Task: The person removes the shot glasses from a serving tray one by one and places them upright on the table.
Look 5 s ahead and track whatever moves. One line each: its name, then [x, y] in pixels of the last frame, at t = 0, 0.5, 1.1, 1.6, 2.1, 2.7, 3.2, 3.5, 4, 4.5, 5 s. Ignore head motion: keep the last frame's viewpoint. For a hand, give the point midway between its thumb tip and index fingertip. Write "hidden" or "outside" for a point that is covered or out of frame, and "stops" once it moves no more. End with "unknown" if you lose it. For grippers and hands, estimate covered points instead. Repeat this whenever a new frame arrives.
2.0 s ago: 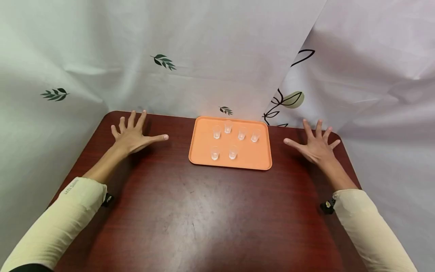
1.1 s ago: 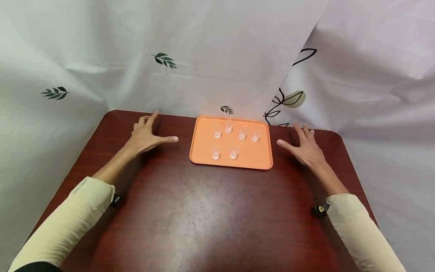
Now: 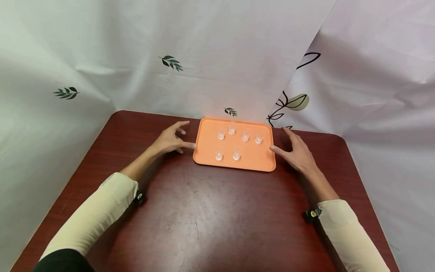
clear shot glass: [259, 139] [259, 139] [259, 139] [259, 139] [261, 137] [266, 137] [278, 135] [282, 135] [282, 133] stops
left hand: [188, 133] [197, 138] [201, 141] stops
right hand: [277, 136] [272, 135] [266, 135] [262, 135] [258, 135] [264, 132] [277, 130] [282, 129] [282, 127] [282, 127] [286, 130]

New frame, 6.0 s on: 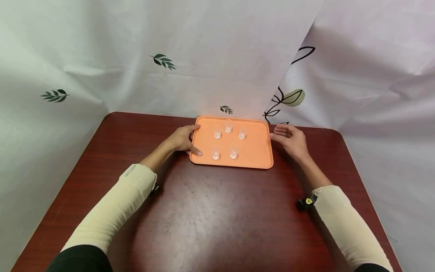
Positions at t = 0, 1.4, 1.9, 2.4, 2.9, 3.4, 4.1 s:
clear shot glass: [243, 134] [243, 133] [243, 133] [246, 137] [253, 140] [263, 140] [275, 138]
right hand: [272, 129] [241, 131] [239, 131] [242, 134] [250, 135] [261, 135] [274, 132]

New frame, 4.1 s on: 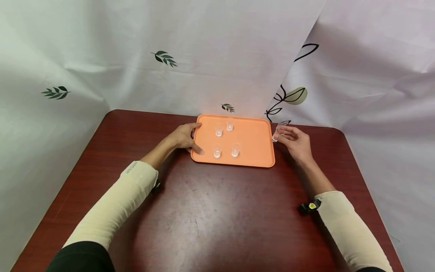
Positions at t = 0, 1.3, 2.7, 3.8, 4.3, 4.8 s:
clear shot glass: [277, 137] [292, 129] stops
right hand: [276, 131] [294, 124] [299, 128] [277, 135] [263, 139] [251, 145]

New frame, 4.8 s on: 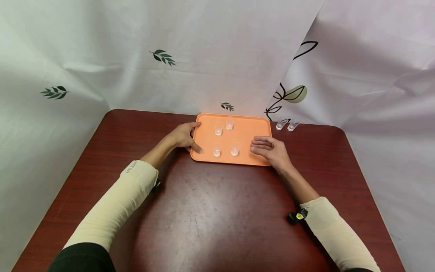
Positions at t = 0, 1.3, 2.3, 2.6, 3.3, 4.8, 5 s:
clear shot glass: [235, 150] [236, 149] [249, 145] [257, 144] [271, 144] [299, 135] [301, 134]
right hand: [251, 144] [233, 148] [246, 143] [255, 141] [269, 140] [301, 133] [303, 132]

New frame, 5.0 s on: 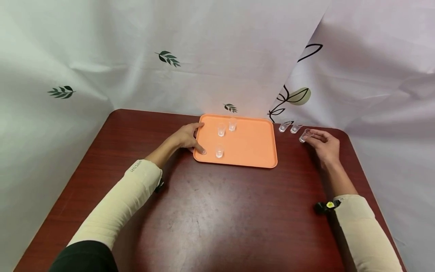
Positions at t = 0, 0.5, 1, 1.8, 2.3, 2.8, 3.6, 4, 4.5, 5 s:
right hand: [306, 134] [308, 130] [309, 127] [312, 131] [310, 135] [295, 132] [267, 128] [258, 129] [248, 128] [239, 126]

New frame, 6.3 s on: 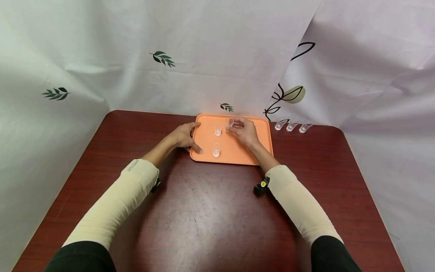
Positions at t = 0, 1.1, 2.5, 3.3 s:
clear shot glass: [230, 125] [241, 134] [266, 141] [282, 140]
right hand: [226, 123] [237, 131] [264, 137] [282, 137]

